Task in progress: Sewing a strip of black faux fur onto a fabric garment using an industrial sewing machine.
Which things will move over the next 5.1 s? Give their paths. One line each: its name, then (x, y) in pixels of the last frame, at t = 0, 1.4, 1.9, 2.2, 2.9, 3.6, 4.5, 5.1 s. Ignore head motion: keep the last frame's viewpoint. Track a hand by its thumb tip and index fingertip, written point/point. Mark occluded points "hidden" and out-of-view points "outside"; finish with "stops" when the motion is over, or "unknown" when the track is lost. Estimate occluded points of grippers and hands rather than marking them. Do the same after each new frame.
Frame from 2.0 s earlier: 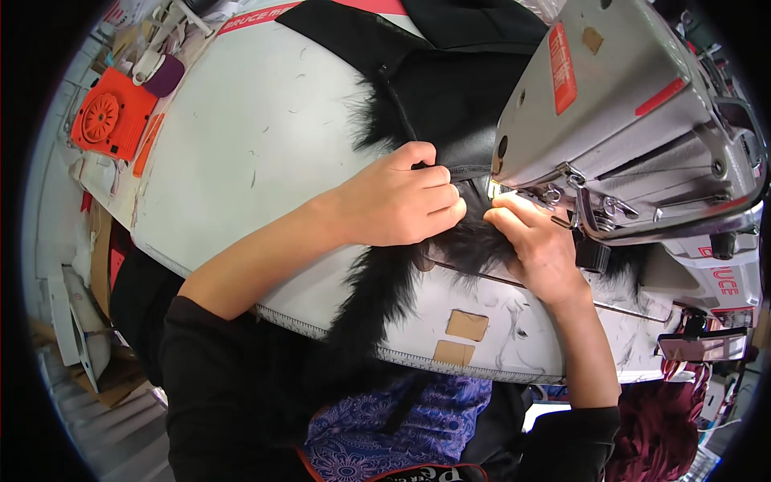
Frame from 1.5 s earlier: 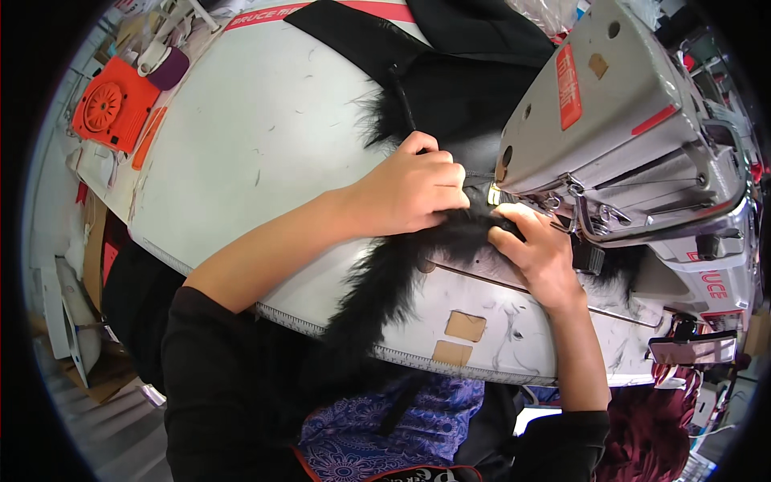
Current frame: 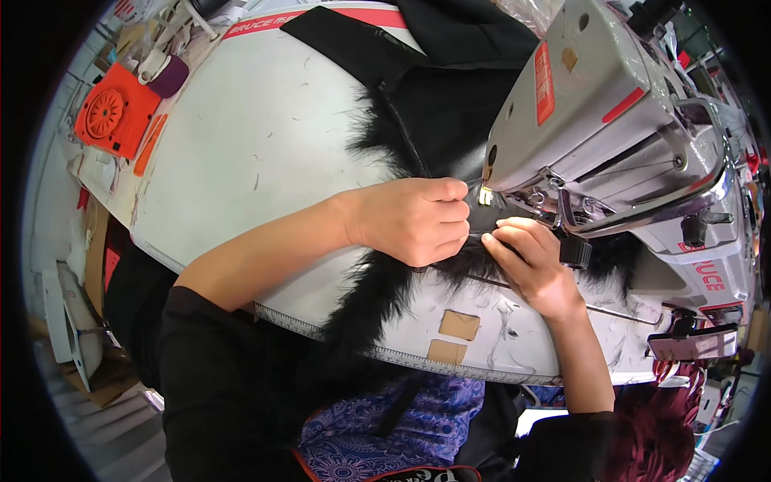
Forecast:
left hand: (438, 231)/(438, 227) (439, 231)/(456, 222) (461, 226)/(471, 211) (466, 224)/(469, 213) (452, 222)/(475, 206) (458, 220)/(481, 206) (458, 221)/(481, 206) (452, 206)/(450, 206)
right hand: (501, 260)/(491, 241) (499, 258)/(480, 227) (515, 243)/(496, 208) (517, 247)/(499, 206) (504, 243)/(498, 208) (525, 231)/(528, 201) (526, 236)/(510, 200) (522, 234)/(516, 211)

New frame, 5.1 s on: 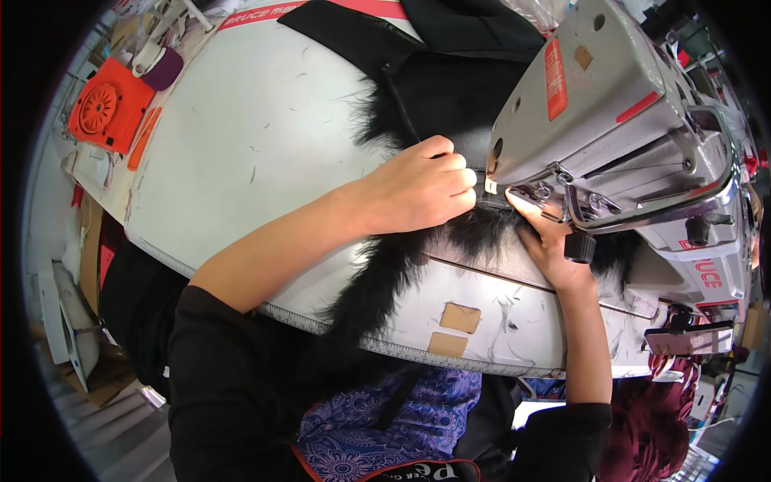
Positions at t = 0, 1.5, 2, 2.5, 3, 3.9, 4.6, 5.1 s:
black fabric garment: (443, 89) (448, 90) (444, 90) (444, 90) (444, 88) (446, 86) (442, 85) (438, 104)
black faux fur strip: (388, 268) (388, 268) (388, 274) (387, 272) (387, 270) (389, 268) (406, 270) (419, 282)
left hand: (453, 199)/(451, 199) (455, 199)/(468, 193) (459, 207)/(475, 202) (457, 205)/(473, 196) (456, 201)/(471, 192) (458, 196)/(468, 189) (436, 200)/(449, 198) (438, 221)/(459, 215)
right hand: (522, 227)/(516, 205) (527, 220)/(505, 190) (526, 240)/(504, 204) (524, 238)/(498, 199) (530, 238)/(500, 198) (530, 236)/(502, 196) (525, 232)/(511, 205) (513, 249)/(497, 216)

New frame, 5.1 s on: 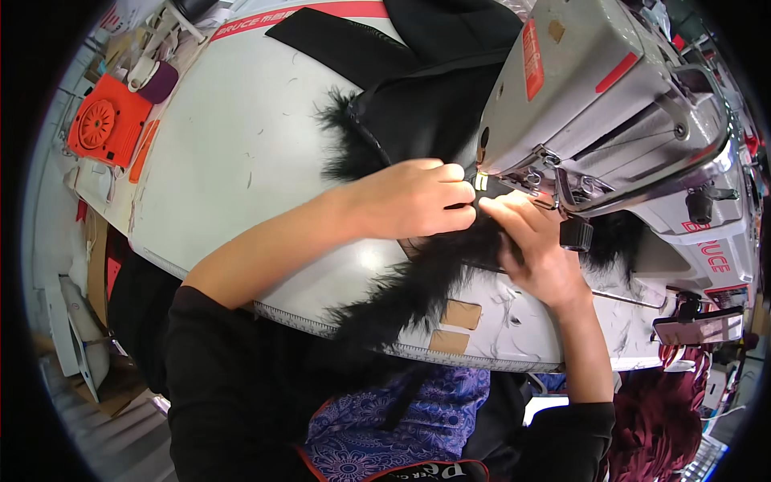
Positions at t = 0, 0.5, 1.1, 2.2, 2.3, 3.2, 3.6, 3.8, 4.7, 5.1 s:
black faux fur strip: (419, 280) (424, 271) (394, 274) (382, 267) (382, 266) (386, 265) (397, 291) (393, 292) (403, 283) (403, 291)
left hand: (436, 217)/(456, 210) (463, 239)/(469, 198) (442, 219)/(470, 207) (434, 212)/(445, 208) (434, 210)/(446, 206) (438, 214)/(444, 212) (449, 234)/(462, 224) (452, 231)/(460, 225) (462, 230)/(465, 229) (465, 231)/(463, 232)
right hand: (513, 242)/(495, 209) (515, 230)/(505, 202) (488, 235)/(484, 208) (499, 242)/(486, 220) (498, 243)/(485, 221) (502, 243)/(493, 222) (517, 239)/(503, 212) (505, 245)/(498, 213) (577, 113)/(537, 102) (574, 172)/(539, 152)

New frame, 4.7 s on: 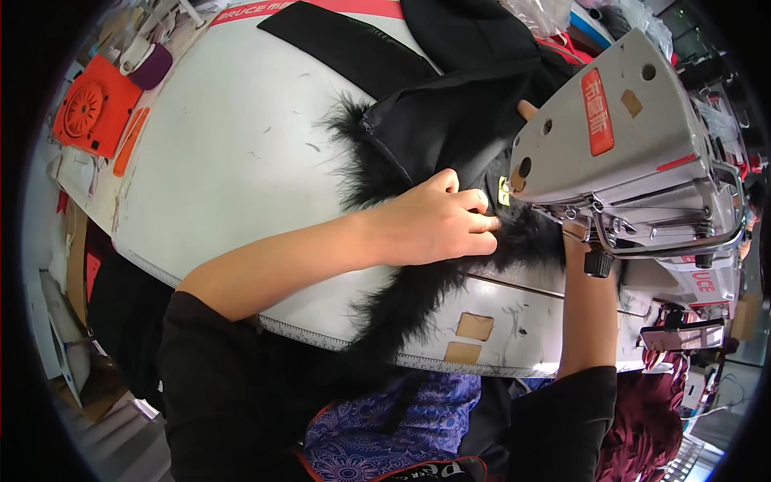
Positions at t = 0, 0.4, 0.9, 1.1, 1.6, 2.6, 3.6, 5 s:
black faux fur strip: (412, 294) (411, 301) (401, 303) (399, 300) (398, 296) (397, 298) (392, 291) (393, 274)
left hand: (471, 243)/(474, 242) (474, 244)/(473, 245) (447, 245)/(451, 245) (451, 246)/(453, 246) (451, 237)/(461, 235) (446, 246)/(445, 246) (452, 234)/(448, 236) (458, 210)/(463, 210)
right hand: (578, 134)/(541, 120) (575, 192)/(544, 170) (553, 242)/(542, 217) (520, 243)/(505, 206) (526, 235)/(509, 209) (508, 278)/(504, 245) (504, 255)/(496, 235) (524, 240)/(502, 211)

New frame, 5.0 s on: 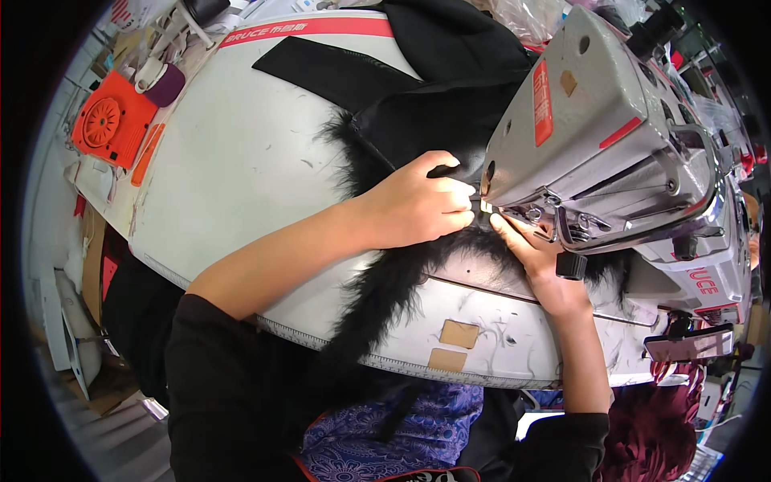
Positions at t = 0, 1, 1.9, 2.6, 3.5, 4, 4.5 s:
black faux fur strip: (388, 282) (387, 282) (386, 282) (388, 277) (387, 277) (387, 277) (394, 299)
left hand: (450, 220)/(455, 219) (451, 221)/(456, 217) (455, 220)/(457, 216) (455, 218)/(460, 212) (456, 219)/(465, 213) (456, 217)/(463, 211) (459, 246)/(475, 236)
right hand: (522, 250)/(498, 220) (541, 229)/(510, 209) (528, 242)/(504, 209) (524, 240)/(499, 211) (526, 244)/(501, 211) (525, 244)/(501, 210) (531, 256)/(511, 239)

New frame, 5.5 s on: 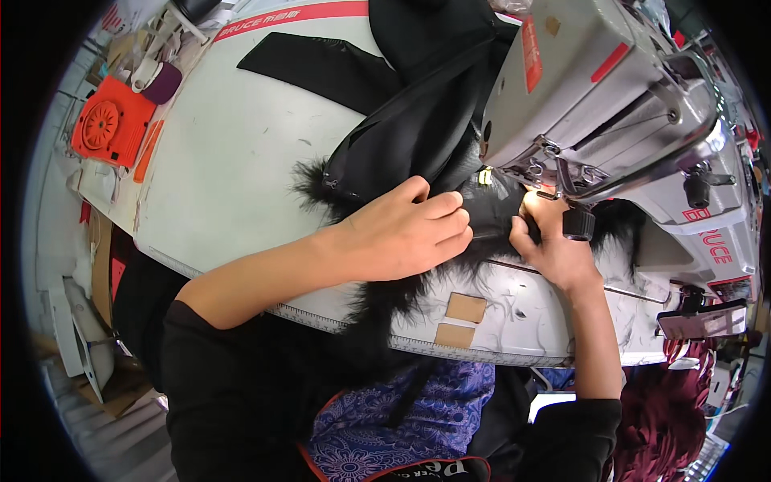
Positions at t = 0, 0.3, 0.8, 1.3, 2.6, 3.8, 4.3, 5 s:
black faux fur strip: (388, 299) (387, 305) (390, 295) (378, 302) (364, 310) (368, 297) (368, 293) (383, 273)
left hand: (434, 245)/(457, 230) (439, 252)/(464, 237) (432, 233)/(432, 227) (417, 234)/(427, 228) (409, 245)/(423, 225) (410, 234)/(427, 213) (410, 232)/(424, 216) (452, 216)/(453, 206)
right hand: (517, 219)/(530, 218) (490, 267)/(497, 222) (500, 239)/(487, 218) (502, 239)/(489, 217) (471, 251)/(454, 225) (480, 243)/(467, 216) (470, 242)/(450, 216) (505, 210)/(505, 187)

